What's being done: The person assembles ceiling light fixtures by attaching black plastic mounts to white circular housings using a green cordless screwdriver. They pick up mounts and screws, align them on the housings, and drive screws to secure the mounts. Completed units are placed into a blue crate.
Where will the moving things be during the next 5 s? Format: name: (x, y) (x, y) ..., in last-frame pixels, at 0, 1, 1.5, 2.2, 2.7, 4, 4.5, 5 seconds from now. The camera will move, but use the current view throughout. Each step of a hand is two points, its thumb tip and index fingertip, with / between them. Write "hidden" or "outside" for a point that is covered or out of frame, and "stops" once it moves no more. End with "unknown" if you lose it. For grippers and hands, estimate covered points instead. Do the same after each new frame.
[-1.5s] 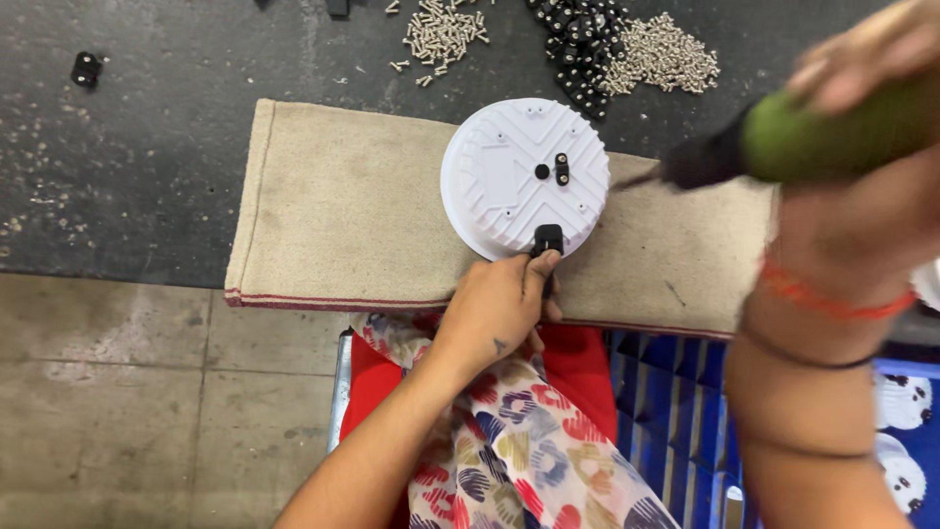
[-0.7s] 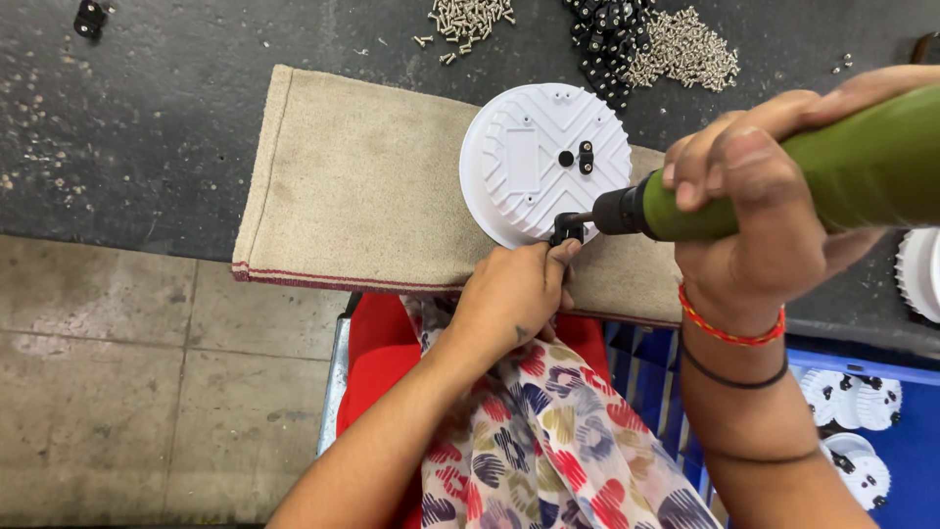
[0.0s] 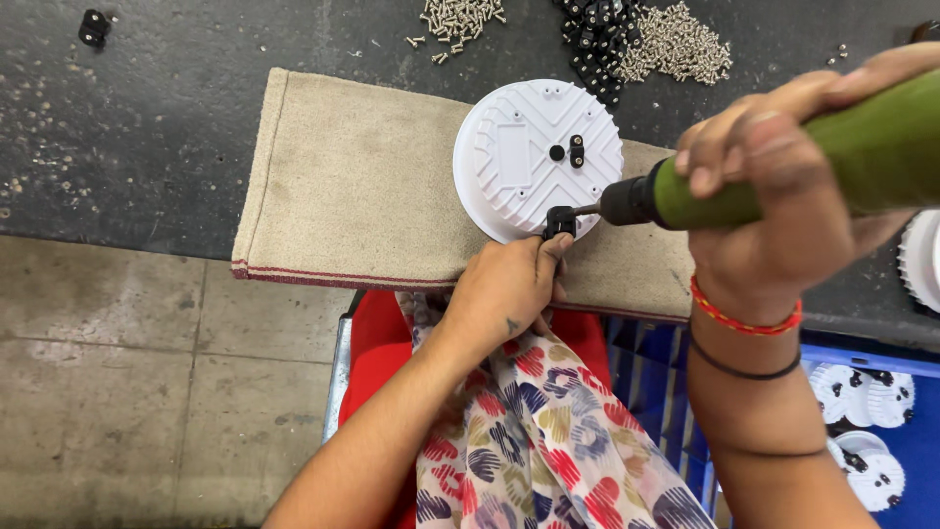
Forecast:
green electric screwdriver: (793, 169) outside outside stops
black plastic mount: (560, 223) (539, 224) (541, 217) (541, 205) (544, 195) stops
small silver screw: hidden hidden hidden (627, 67) (552, 182) stops
left hand: (564, 237)/(556, 282) (541, 242)/(520, 288) (545, 230)/(528, 274) (545, 221)/(529, 269) (547, 209)/(532, 259) (549, 210)/(534, 261) (546, 203)/(533, 254) (547, 201)/(533, 252)
right hand: (772, 126)/(831, 105) outside (628, 81)/(633, 71) (625, 64)/(630, 59) (561, 187)/(562, 168) (643, 49)/(648, 39) (653, 48)/(654, 35) (642, 52)/(641, 40)

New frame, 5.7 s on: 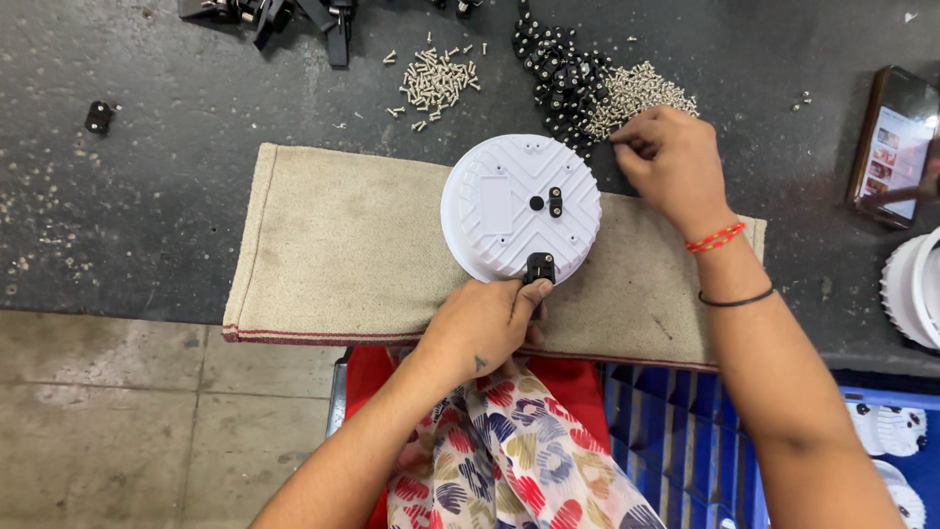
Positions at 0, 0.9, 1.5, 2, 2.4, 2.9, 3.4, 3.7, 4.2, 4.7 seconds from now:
green electric screwdriver: (911, 191) (911, 191) (811, 229) (765, 247) (754, 238) (750, 256) (743, 256) (737, 249) (732, 248) (739, 228)
small silver screw: (613, 140) (538, 267) (532, 283) stops
left hand: (543, 283)/(531, 324) (544, 291)/(530, 318) (541, 296)/(528, 339) (545, 296)/(532, 338) (547, 298)/(535, 340) (547, 300)/(535, 342) (545, 301)/(535, 340) (547, 302)/(534, 345) (542, 304)/(527, 351) (544, 304)/(531, 344)
right hand: (620, 143)/(617, 134) (552, 277)/(554, 259) unknown

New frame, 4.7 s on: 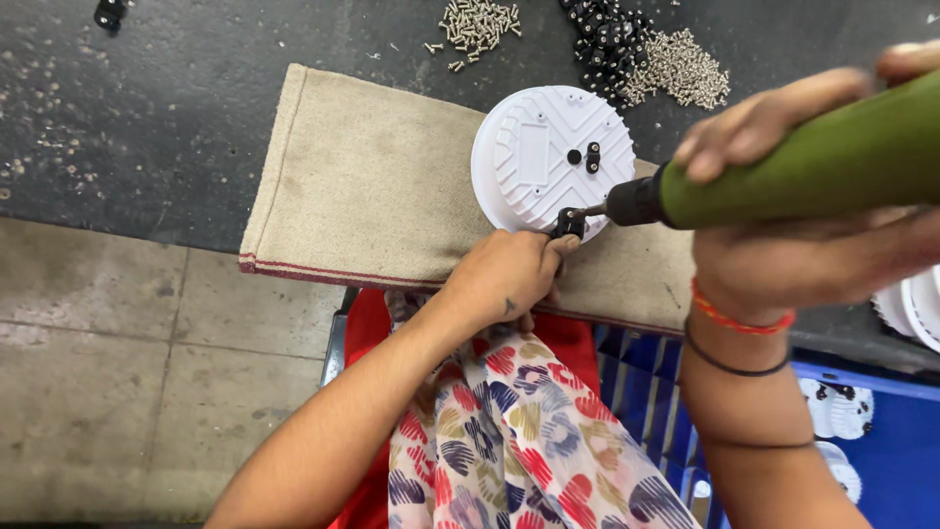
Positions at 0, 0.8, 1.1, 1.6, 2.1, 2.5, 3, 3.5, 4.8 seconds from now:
green electric screwdriver: (793, 168) (900, 143) (898, 152) (822, 161) (807, 171) (813, 135) (806, 162) (796, 159) (783, 139)
right hand: (817, 168)/(842, 108) outside outside/(930, 116) outside/(854, 131) outside/(843, 137) outside/(837, 105) outside/(865, 131) outside/(834, 133) outside/(774, 96)

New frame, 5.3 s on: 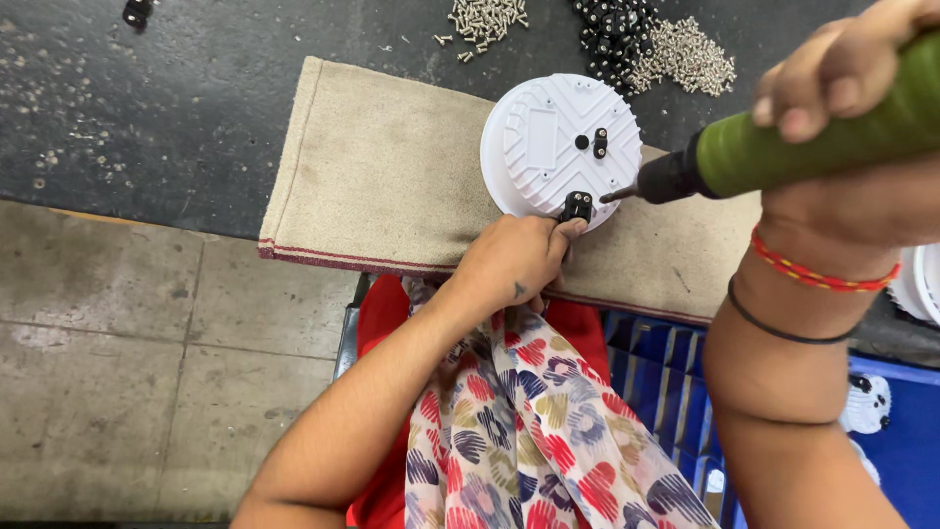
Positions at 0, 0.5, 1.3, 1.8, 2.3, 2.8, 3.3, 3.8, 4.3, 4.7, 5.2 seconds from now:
green electric screwdriver: (808, 135) (788, 134) (769, 122) (811, 110) (796, 118) (828, 129) (789, 130) (767, 144) (832, 96) outside outside
white circular housing: (561, 151) (561, 151) (561, 151) (561, 151) (561, 151) (561, 151) (561, 151) (561, 151) (561, 151) (554, 203) (534, 183)
black plastic mount: (577, 207) (578, 207) (580, 213) (574, 210) (575, 206) (574, 206) (577, 206) (577, 207) (569, 206) (523, 170) (560, 93)
left hand: (578, 221)/(557, 271) (581, 220)/(553, 277) (582, 223)/(554, 263) (577, 220)/(548, 274) (578, 217)/(551, 270) (577, 220)/(550, 273) (580, 218)/(549, 276) (582, 221)/(551, 279) (571, 220)/(543, 266) (549, 186)/(457, 183) (469, 91)/(461, 58)
right hand: outside/(850, 56) outside/(834, 81) outside/(807, 102) outside/(811, 87) outside/(798, 87) outside/(849, 76) outside/(812, 100) outside/(792, 98) outside/(787, 97) outside/(912, 93) outside/(873, 180)

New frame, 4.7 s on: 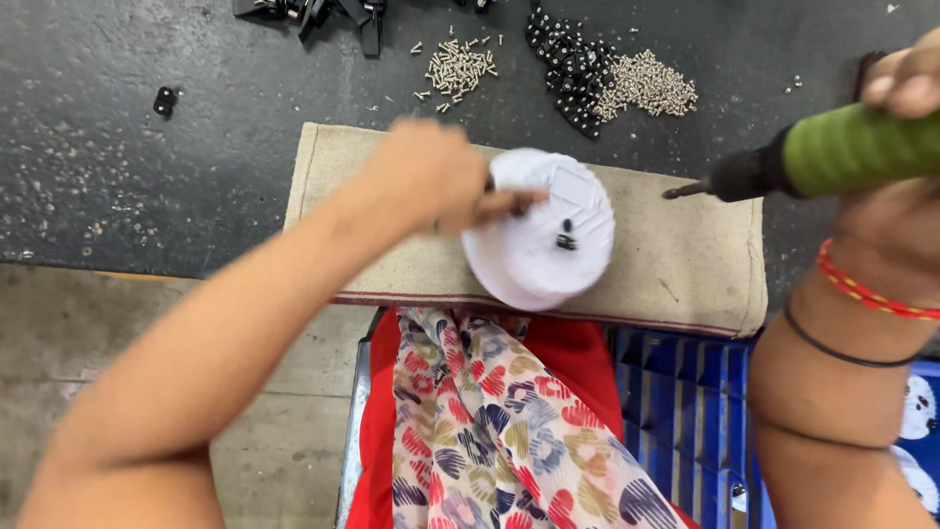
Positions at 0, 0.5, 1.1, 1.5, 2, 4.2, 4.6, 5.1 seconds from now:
green electric screwdriver: (837, 153) (882, 182) outside outside outside outside (785, 115) (764, 126)
white circular housing: (538, 228) (515, 212) (537, 201) (537, 203) (530, 203) (534, 190) stops
black plastic mount: (507, 200) (538, 122) stops
left hand: (532, 212)/(448, 218) (445, 136)/(438, 108) (515, 164)/(511, 124) (525, 166)/(514, 131) (436, 64)/(420, 41) (560, 236)/(541, 175) (570, 248)/(556, 201) (576, 244)/(559, 202)
right hand: outside/(839, 98) outside/(826, 179) (596, 203)/(594, 213) (598, 210)/(597, 223) (596, 204)/(594, 213) outside (735, 133)/(785, 114) (747, 138)/(790, 119)

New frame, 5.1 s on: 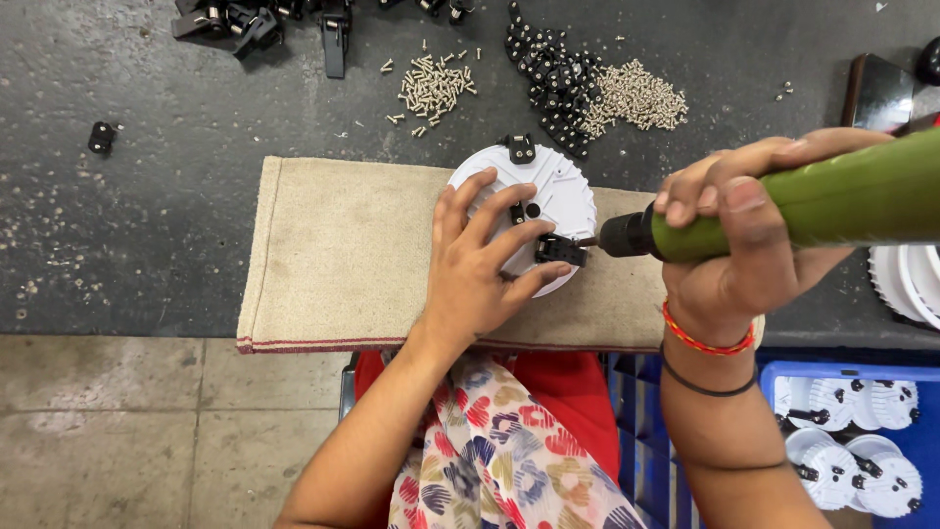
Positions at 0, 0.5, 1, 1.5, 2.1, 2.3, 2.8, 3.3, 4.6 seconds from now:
green electric screwdriver: (786, 209) (772, 205) (770, 219) (763, 222) (757, 232) (742, 235) (747, 221) (771, 198) (862, 108)
black plastic mount: (561, 251) (562, 249) (560, 248) (555, 249) (467, 199) (470, 201) (470, 199) (450, 202) (536, 389)
left hand: (565, 273)/(545, 230) (564, 270)/(545, 228) (566, 267)/(545, 227) (565, 268)/(545, 229) (476, 206)/(452, 191) (482, 211)/(456, 195) (484, 206)/(456, 185) (467, 208)/(442, 186) (529, 412)/(544, 383)
right hand: (744, 176)/(789, 156) (736, 174)/(788, 150) (751, 183)/(798, 166) (723, 199)/(772, 171) (713, 205)/(760, 180) (692, 220)/(747, 189) (676, 208)/(726, 183) (672, 216)/(712, 178) (560, 399)/(561, 373)

